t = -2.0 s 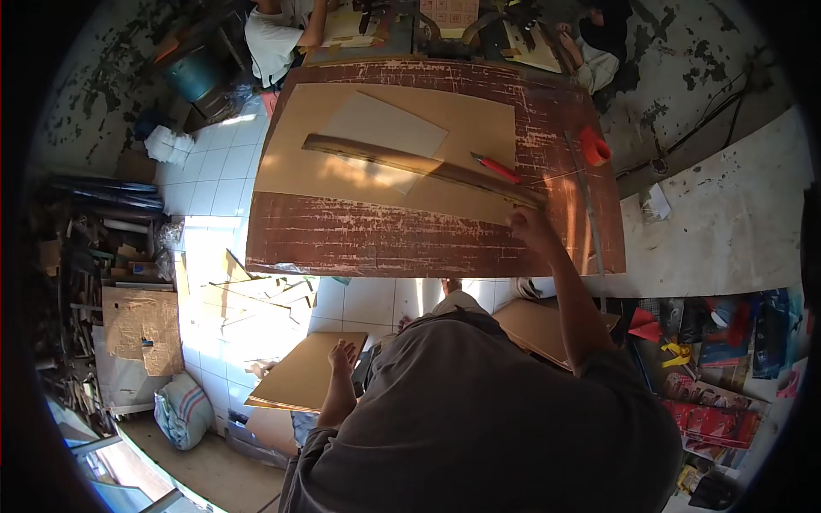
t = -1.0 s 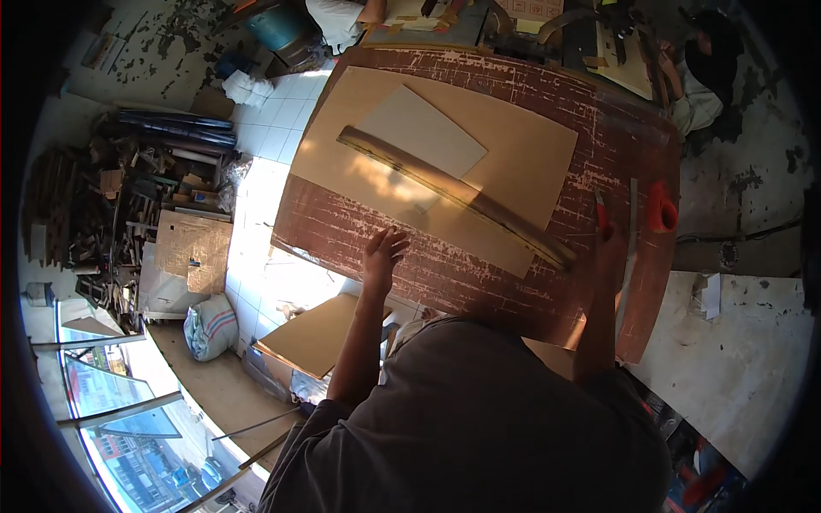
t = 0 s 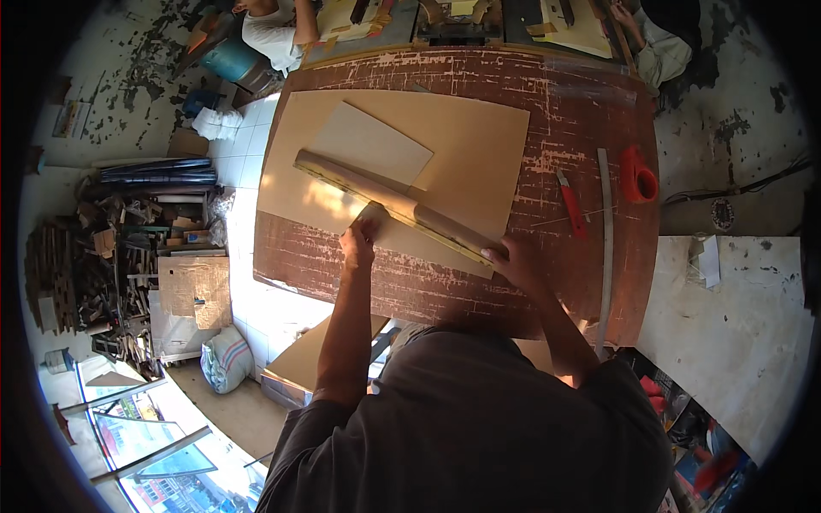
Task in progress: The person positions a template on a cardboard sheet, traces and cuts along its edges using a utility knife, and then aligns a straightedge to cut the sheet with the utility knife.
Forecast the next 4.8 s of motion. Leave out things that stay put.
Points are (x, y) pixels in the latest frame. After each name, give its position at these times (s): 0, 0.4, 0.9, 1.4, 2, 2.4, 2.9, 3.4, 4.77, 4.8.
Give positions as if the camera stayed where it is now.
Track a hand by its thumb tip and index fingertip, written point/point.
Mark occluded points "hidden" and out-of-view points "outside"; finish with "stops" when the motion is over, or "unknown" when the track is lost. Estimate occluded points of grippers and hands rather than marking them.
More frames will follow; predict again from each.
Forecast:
long wooden straightedge: (400, 205) (430, 185) (543, 190) (573, 191) (554, 197) stops
grey rectangular template: (363, 156) (367, 164) (354, 162) (308, 183) (308, 183) (308, 183) (308, 183) (330, 237) (464, 218) (465, 217)
large brown cardboard sheet: (391, 172) (391, 172) (391, 172) (387, 168) (394, 162) (394, 184) (392, 219) stops
left hand: (358, 216)/(360, 215) (361, 218)/(364, 214) (356, 215)/(357, 210) (280, 209)/(272, 205) (276, 192)/(271, 191) (273, 219)/(267, 224) (293, 249)/(295, 244) (352, 277)/(356, 264) (408, 240)/(404, 225) (408, 239)/(404, 224)
right hand: (488, 252)/(499, 245) (518, 275)/(525, 280) (552, 286)/(551, 300) (560, 279)/(578, 281) (509, 246)/(518, 220) (519, 265)/(530, 269) (465, 253)/(474, 241) (435, 236)/(447, 226) (491, 285)/(505, 274) (491, 284)/(504, 274)

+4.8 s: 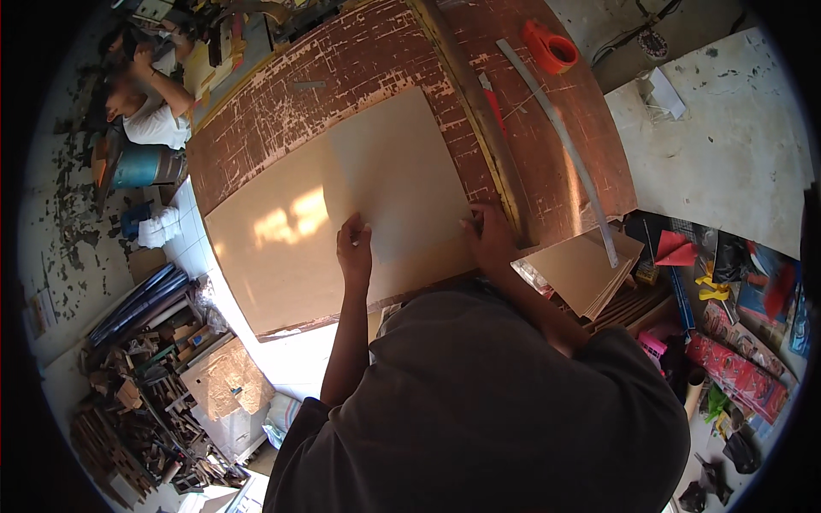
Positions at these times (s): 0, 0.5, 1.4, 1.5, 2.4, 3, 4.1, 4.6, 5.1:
red utility knife: (493, 103) (493, 103) (493, 103) (493, 103) (493, 103) (493, 103) (499, 104) (538, 112) (478, 236)
grey rectangular template: (395, 174) (385, 178) (385, 170) (384, 170) (392, 171) (395, 179) (396, 188) (385, 195) (379, 214)
left hand: (366, 226)/(356, 215) (346, 143)/(329, 130) (348, 137)/(333, 129) (349, 137)/(334, 128) (348, 133)/(332, 127) (368, 149)/(338, 132) (435, 203)/(419, 174) (437, 199)/(422, 171) (442, 192)/(427, 166)
right hand: (467, 223)/(474, 207) (470, 224)/(479, 209) (470, 235)/(479, 209) (471, 235)/(480, 210) (471, 236)/(482, 222) (478, 241)/(478, 220) (501, 103)/(506, 102) (540, 111)/(543, 103) (491, 238)/(494, 224)

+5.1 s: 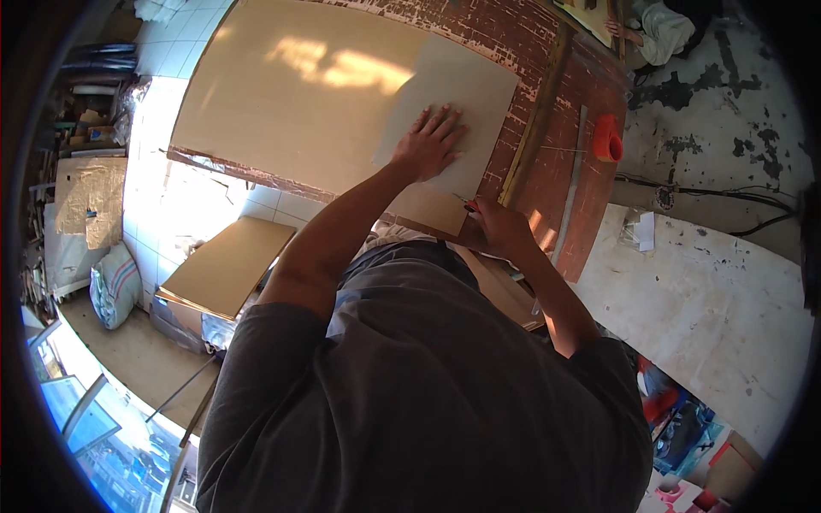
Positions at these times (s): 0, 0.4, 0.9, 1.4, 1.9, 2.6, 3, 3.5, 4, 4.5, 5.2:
red utility knife: (471, 205) (456, 192) (473, 197) (495, 205) (495, 209) (511, 201) (494, 178) (498, 178) (397, 141) (403, 132) (411, 127)
grey rectangular template: (446, 115) (447, 112) (450, 116) (451, 117) (452, 114) (452, 111) (446, 117) (429, 124) (345, 84) stops
right hand: (474, 217)/(481, 209) (460, 199)/(470, 193) (478, 203)/(487, 195) (503, 216)/(510, 210) (502, 216)/(509, 210) (495, 203)/(498, 195) (482, 181)/(486, 178) (478, 179)/(479, 181) (382, 145)/(389, 146) (392, 131)/(396, 136) (398, 130)/(393, 135)

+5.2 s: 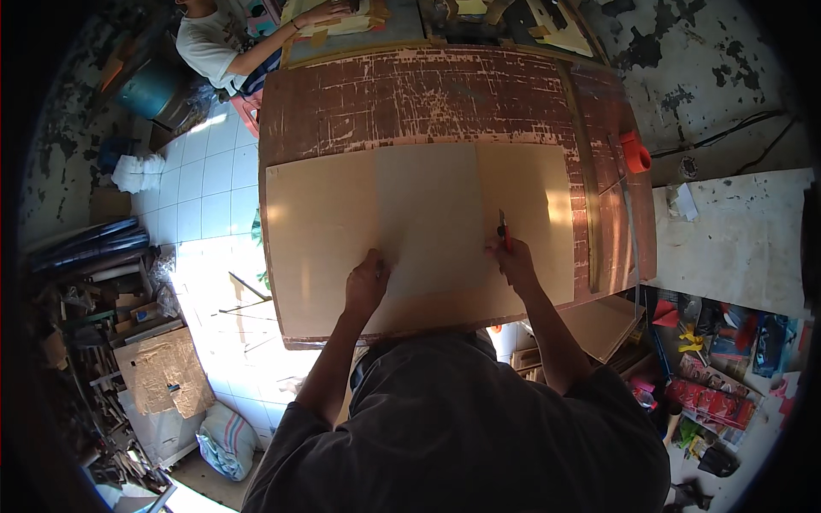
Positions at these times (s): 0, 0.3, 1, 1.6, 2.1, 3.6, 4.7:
red utility knife: (504, 235) (507, 204) (475, 141) (477, 139) (479, 138) (472, 144) (471, 131)
left hand: (390, 267)/(378, 259) (370, 216)/(362, 213) (388, 160)/(372, 146) (388, 160)/(373, 146) (388, 160)/(374, 146) (381, 157)/(374, 147) (435, 249)/(420, 218)
right hand: (496, 242)/(490, 245) (497, 209)/(494, 210) (468, 146)/(475, 136) (465, 148)/(476, 134) (468, 145)/(478, 134) (472, 149)/(477, 136) (461, 140)/(467, 133)

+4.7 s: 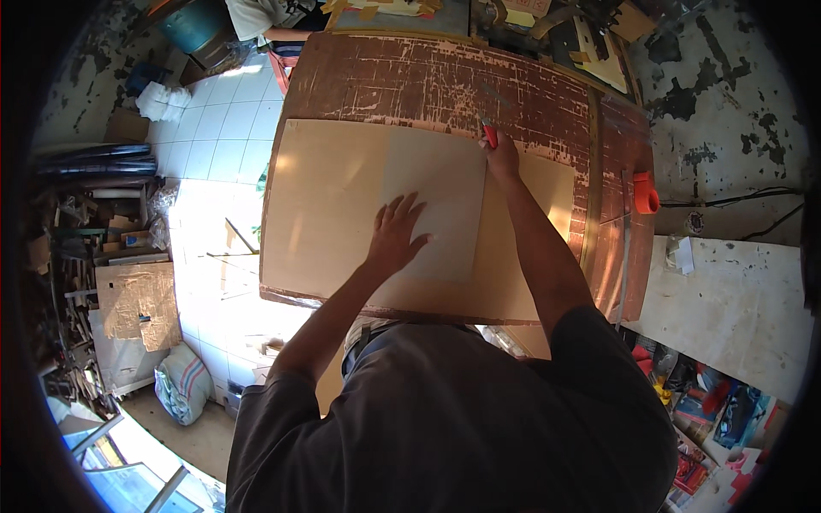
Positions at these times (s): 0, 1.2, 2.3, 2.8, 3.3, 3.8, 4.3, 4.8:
red utility knife: (490, 135) (443, 290) (433, 271) (485, 279) (519, 267) (493, 242) (507, 269) (406, 234)
grey rectangular template: (432, 201) (434, 200) (438, 193) (436, 197) (424, 203) (426, 200) (428, 249) (336, 196)
left hand: (428, 236)/(421, 203) (414, 256)/(421, 221) (414, 257)/(422, 218) (414, 259)/(420, 219) (383, 249)/(367, 234) (383, 255)/(374, 249) (402, 310)/(392, 307) (296, 249)/(288, 246)
right hand: (479, 141)/(487, 136) (462, 293)/(440, 280) (449, 276)/(452, 269) (502, 285)/(504, 278) (513, 278)/(513, 272) (482, 255)/(481, 242) (502, 284)/(497, 278) (403, 251)/(400, 246)

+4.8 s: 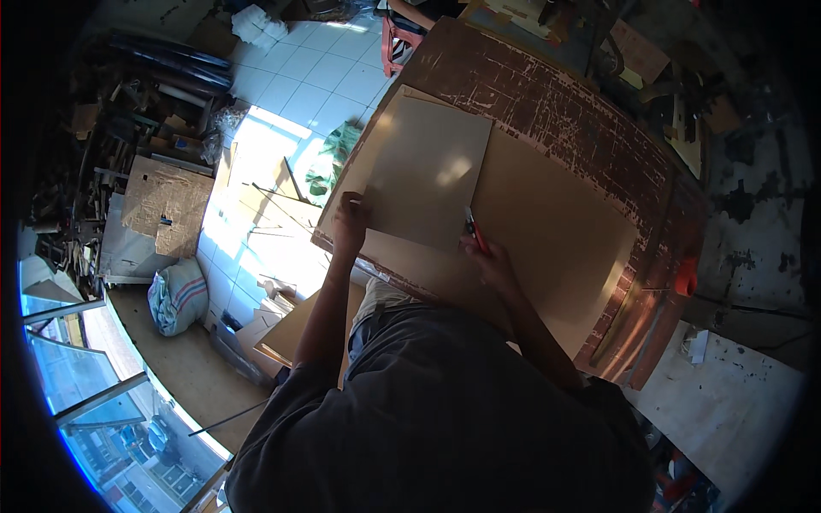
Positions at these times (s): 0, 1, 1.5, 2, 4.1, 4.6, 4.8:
red utility knife: (476, 232) (500, 131) (500, 134) (497, 133) (492, 125) stops
left hand: (366, 206)/(359, 199) (405, 104)/(401, 90) (425, 100)/(414, 86) (432, 96)/(415, 85) (420, 96)/(410, 88) stops
right hand: (468, 246)/(465, 241) (495, 132)/(504, 126) (496, 140)/(505, 128) (491, 136)/(503, 127) (488, 132)/(501, 128) (485, 126)/(497, 124) (484, 125)/(500, 124)

